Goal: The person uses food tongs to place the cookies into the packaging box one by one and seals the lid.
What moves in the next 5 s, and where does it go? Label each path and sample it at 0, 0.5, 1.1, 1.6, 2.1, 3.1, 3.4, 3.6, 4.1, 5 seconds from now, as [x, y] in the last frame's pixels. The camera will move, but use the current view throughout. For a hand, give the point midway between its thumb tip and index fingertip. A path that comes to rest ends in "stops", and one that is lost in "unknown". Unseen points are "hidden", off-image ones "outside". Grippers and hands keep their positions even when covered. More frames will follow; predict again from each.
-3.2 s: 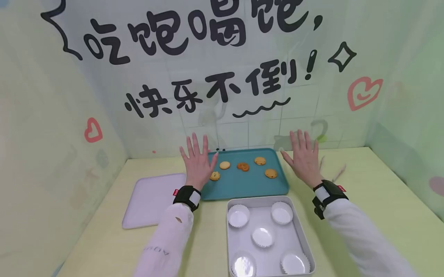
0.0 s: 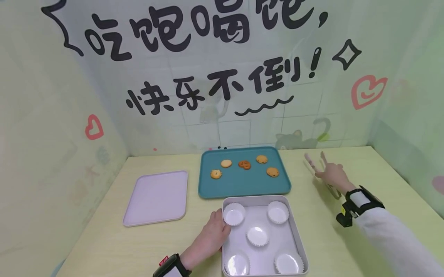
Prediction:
pink-tipped food tongs: [311, 172] [298, 169] [293, 173] [292, 172] [291, 170] [258, 207] [257, 207] [260, 204] [276, 165] [278, 159]
round chocolate chip cookie: [273, 172] [273, 172] [273, 172] [271, 173] [269, 169] [234, 211] [235, 215] stops

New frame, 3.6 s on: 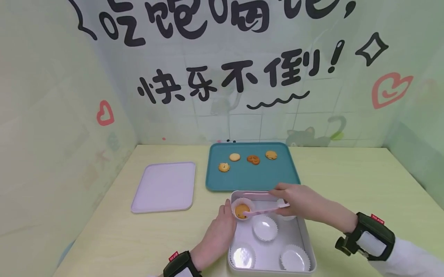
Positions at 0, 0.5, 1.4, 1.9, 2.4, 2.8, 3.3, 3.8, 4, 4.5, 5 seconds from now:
pink-tipped food tongs: [272, 202] [289, 162] [291, 156] [291, 157] [295, 157] [304, 164] [316, 198] [310, 205] [309, 205] [307, 205] [297, 187]
round chocolate chip cookie: [271, 155] [271, 155] [271, 155] [271, 155] [275, 156] [280, 160] [286, 195] [286, 205] [287, 206] [284, 212] [284, 212]
right hand: [269, 201] [284, 167] [285, 160] [285, 160] [290, 162] [298, 167] [311, 198] [307, 205] [307, 206] [302, 204] [290, 188]

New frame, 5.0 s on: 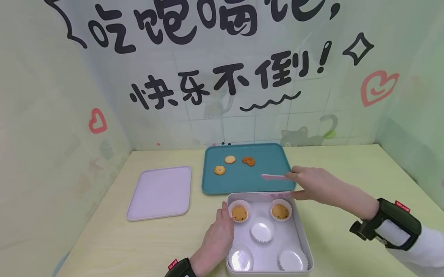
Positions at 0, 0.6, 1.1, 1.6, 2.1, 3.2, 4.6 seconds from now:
pink-tipped food tongs: [291, 186] [269, 161] [268, 160] [267, 160] [267, 160] [277, 175] [286, 223]
brown pretzel-shaped cookie: [249, 161] [249, 161] [249, 161] [248, 160] [249, 160] [250, 174] [260, 229]
right hand: [284, 188] [264, 166] [263, 164] [262, 165] [262, 164] [274, 178] [282, 220]

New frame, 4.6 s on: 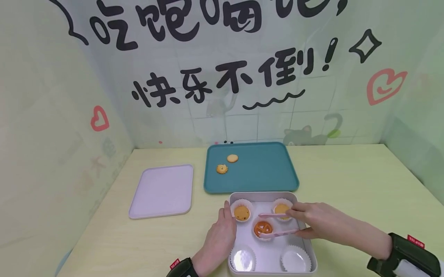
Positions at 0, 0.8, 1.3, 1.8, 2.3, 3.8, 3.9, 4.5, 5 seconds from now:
pink-tipped food tongs: [289, 224] [267, 177] [250, 166] [242, 165] [239, 166] [266, 178] [273, 185] [275, 235] [270, 247]
golden swirl butter cookie: [222, 168] [222, 168] [222, 168] [222, 168] [221, 169] [238, 180] [242, 187] [245, 246] [244, 260]
right hand: [285, 221] [262, 179] [246, 168] [237, 169] [235, 169] [263, 180] [269, 187] [271, 232] [266, 242]

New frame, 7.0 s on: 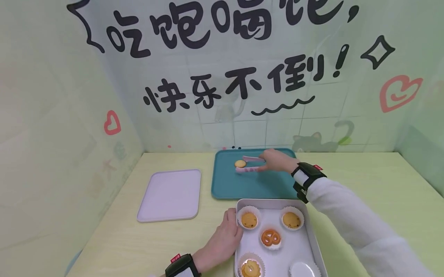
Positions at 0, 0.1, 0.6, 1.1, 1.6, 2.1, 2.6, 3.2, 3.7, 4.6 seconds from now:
pink-tipped food tongs: [261, 165] [261, 164] [257, 164] [258, 164] [272, 169] [261, 165] [259, 165] [273, 165] [302, 188] [334, 257]
plain pale round cookie: [240, 163] [240, 163] [239, 165] [239, 165] [241, 168] [241, 168] [241, 168] [252, 167] [273, 188] [305, 266]
right hand: [255, 168] [254, 168] [254, 168] [255, 167] [267, 171] [257, 168] [255, 168] [269, 169] [298, 189] [329, 254]

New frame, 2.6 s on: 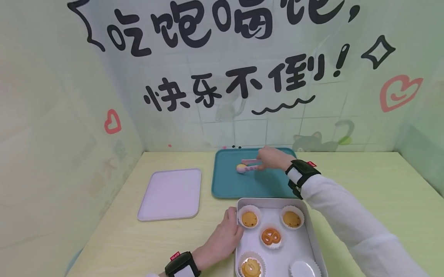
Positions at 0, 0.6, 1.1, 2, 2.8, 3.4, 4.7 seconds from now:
pink-tipped food tongs: [259, 165] [274, 164] [303, 187] [336, 256] [337, 235] [344, 167] [330, 174]
plain pale round cookie: [241, 167] [252, 166] [273, 188] [305, 265] [303, 271] stops
right hand: [256, 167] [270, 168] [299, 189] [330, 253] [329, 231] [327, 167] [316, 166]

